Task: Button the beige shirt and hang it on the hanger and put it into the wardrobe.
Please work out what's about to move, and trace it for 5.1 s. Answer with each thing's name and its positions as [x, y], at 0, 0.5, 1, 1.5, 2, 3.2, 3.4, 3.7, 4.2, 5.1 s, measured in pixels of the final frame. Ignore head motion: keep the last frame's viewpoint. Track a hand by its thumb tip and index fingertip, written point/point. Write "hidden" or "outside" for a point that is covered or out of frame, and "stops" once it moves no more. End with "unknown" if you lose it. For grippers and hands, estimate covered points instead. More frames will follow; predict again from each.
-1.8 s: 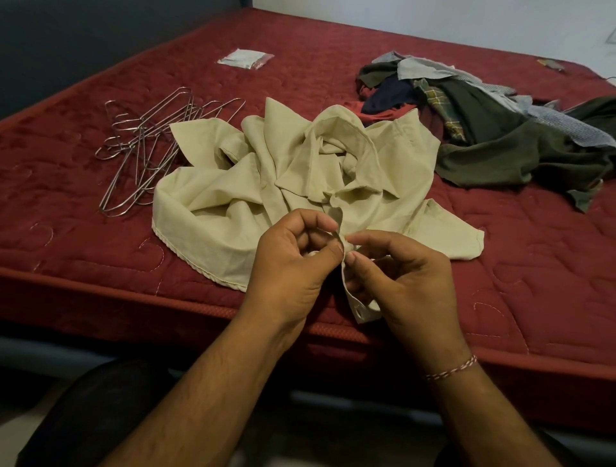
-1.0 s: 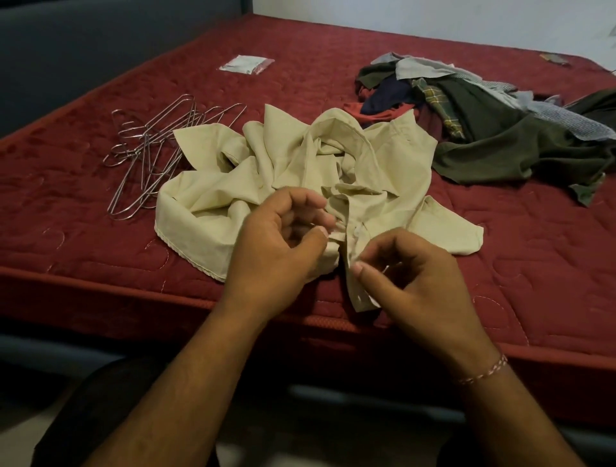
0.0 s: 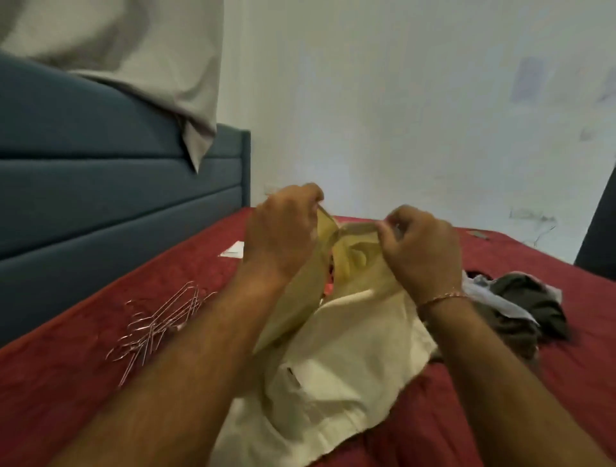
beige shirt: [332, 342] [276, 390] [278, 396] [274, 397] [279, 392] [278, 393] [298, 408] [306, 370] [279, 402] [276, 404]
left hand: [312, 203]/[320, 200] [316, 441]/[317, 433] [325, 452]/[324, 448] [318, 450]/[324, 450] [355, 436]/[357, 439] outside [278, 405]/[281, 399] [280, 267]/[288, 262] [301, 439]/[302, 420] [321, 456]/[319, 443]
right hand: [380, 220]/[387, 225] [333, 445]/[333, 448] [333, 451]/[332, 447] [331, 452]/[332, 460] [360, 437]/[357, 428] [370, 460]/[367, 465] [389, 428]/[391, 434] [392, 297]/[398, 301] [336, 447]/[331, 446] [330, 465]/[332, 456]

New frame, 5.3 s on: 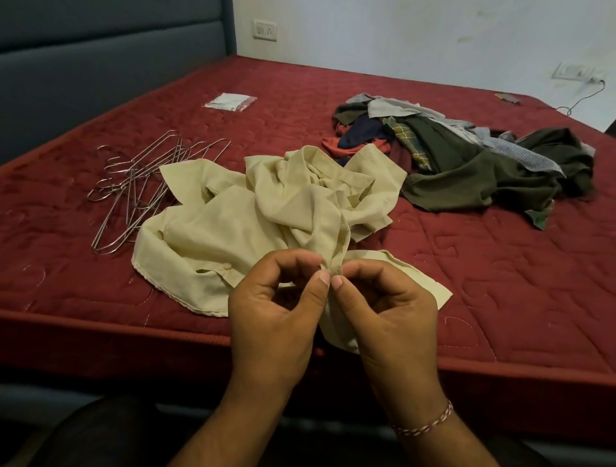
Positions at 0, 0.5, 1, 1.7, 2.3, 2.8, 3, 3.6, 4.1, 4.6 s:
beige shirt: [274, 223] [272, 225] [271, 225] [270, 223] [278, 230] [295, 217] [309, 206] [313, 257] [332, 262] [329, 226]
left hand: [325, 271]/[320, 262] [324, 274]/[318, 264] [322, 275]/[316, 261] [313, 266]/[306, 253] [261, 249]/[265, 250] [234, 99]/[227, 105] [277, 108]/[267, 79] [258, 182]/[273, 171] [294, 170]/[311, 142] [340, 250]/[338, 243]
right hand: [335, 279]/[337, 271] [338, 279]/[334, 273] [331, 282]/[329, 274] [337, 280]/[336, 281] [356, 282]/[349, 277] [403, 153]/[398, 155] [397, 139]/[402, 138] [385, 251]/[387, 251] [420, 245]/[417, 252] [405, 261]/[388, 260]

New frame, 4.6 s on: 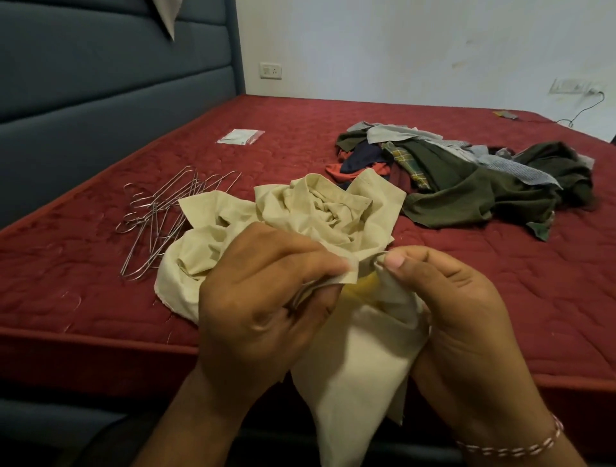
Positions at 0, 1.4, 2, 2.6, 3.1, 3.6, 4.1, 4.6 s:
beige shirt: [322, 246] [287, 247] [287, 254] [305, 280] [301, 271] [307, 280] [295, 258] [290, 254]
left hand: [333, 265]/[332, 260] [344, 298]/[345, 262] [341, 293]/[335, 294] [314, 282]/[317, 271] [329, 278]/[329, 263] [347, 287]/[343, 284] [343, 305]/[345, 277] [339, 293]/[331, 294]
right hand: [386, 272]/[374, 272] [358, 297]/[351, 279] [348, 291]/[348, 279] [366, 277]/[366, 273] [366, 284]/[361, 288] [357, 295]/[353, 281] [360, 302]/[355, 289] [353, 304]/[359, 302]

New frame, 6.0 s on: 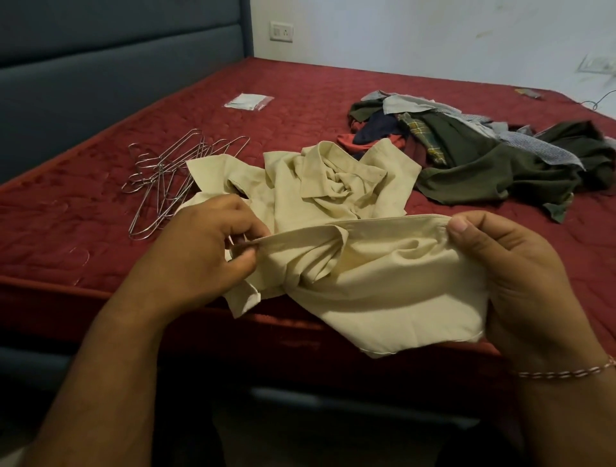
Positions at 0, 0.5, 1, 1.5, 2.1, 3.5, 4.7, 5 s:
beige shirt: [322, 246] [355, 242] [332, 203] [310, 201] [300, 215] [325, 295] [319, 284] [318, 273]
tangled bunch of wire hangers: [166, 175] [166, 175] [166, 175] [166, 175] [166, 175] [166, 175] [167, 159] [185, 140]
left hand: [255, 250]/[272, 246] [316, 198]/[320, 181] [384, 240]/[382, 234] [370, 256]/[377, 251] [356, 252]/[348, 252] [343, 250]/[340, 193] [148, 165]/[157, 174] [129, 158]/[153, 164]
right hand: [453, 227]/[443, 235] [455, 240]/[443, 239] [425, 243]/[419, 233] [392, 257]/[384, 237] [371, 266]/[376, 257] [355, 228]/[354, 219] [357, 217]/[353, 204] [358, 218]/[354, 205]

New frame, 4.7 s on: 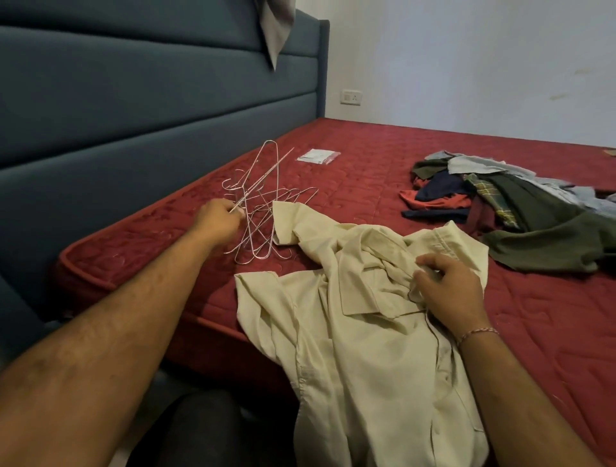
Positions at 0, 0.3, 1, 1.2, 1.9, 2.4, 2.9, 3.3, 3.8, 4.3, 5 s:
beige shirt: [375, 337] [375, 325] [375, 328] [373, 325] [372, 325] [362, 320] [362, 320] [362, 320] [362, 320] [362, 320] [354, 339]
wire hanger: [262, 193] [254, 194] [254, 210] [256, 197] [256, 203] [277, 213] [261, 213] [321, 180] [296, 161] [367, 153] [338, 184]
tangled bunch of wire hangers: [255, 207] [272, 194] [281, 192] [283, 194] [270, 187] [295, 196] [259, 194] [247, 198] [307, 209] stops
left hand: [239, 210]/[244, 217] [226, 204]/[243, 210] [230, 208]/[236, 206] [220, 183]/[221, 186] [214, 185]/[218, 186] [249, 219]/[256, 216] [262, 198]/[229, 218] [219, 181]/[199, 213] [289, 184]/[284, 158] [360, 239]/[327, 169] [281, 222]/[287, 213]
right hand: [419, 274]/[416, 261] [420, 275]/[417, 262] [420, 277]/[416, 261] [418, 279]/[415, 263] [416, 282]/[413, 264] [353, 261]/[346, 240] [307, 255]/[307, 257] [359, 230]/[353, 235] [350, 220]/[340, 218] [366, 208]/[366, 208] [419, 286]/[428, 277]

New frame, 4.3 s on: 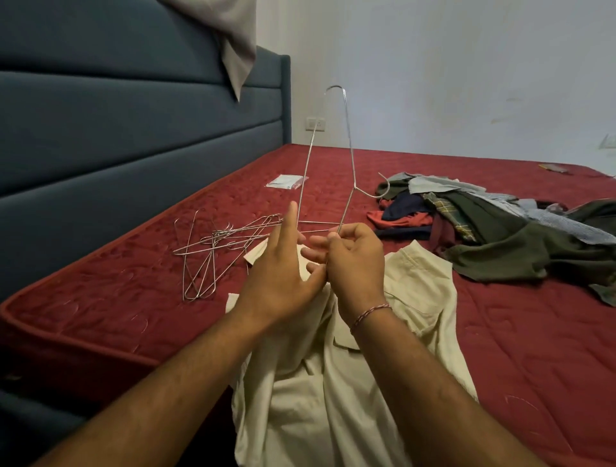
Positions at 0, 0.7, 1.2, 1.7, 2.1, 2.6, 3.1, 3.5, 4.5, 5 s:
beige shirt: [337, 361] [332, 368] [352, 365] [384, 373] [386, 375] [368, 371] [370, 378] [355, 379] [349, 376] [347, 381]
wire hanger: [329, 183] [304, 213] [321, 261] [412, 268] [405, 254] [403, 263] [387, 261] [376, 294] stops
left hand: [328, 267]/[292, 200] [249, 255]/[255, 246] [245, 270]/[250, 277] [346, 285]/[350, 292] [393, 277]/[369, 281] [315, 254]/[312, 269] [366, 253]/[350, 267] [346, 299]/[349, 263] [369, 313]/[363, 309] [357, 303]/[355, 302]
right hand: [333, 235]/[333, 236] [391, 307]/[399, 297] [425, 250]/[420, 249] [426, 240]/[420, 239] [449, 247]/[443, 257] [450, 261]/[447, 267] [386, 261]/[388, 268] [404, 284]/[424, 292] [381, 305]/[391, 276] [374, 307]/[384, 276]

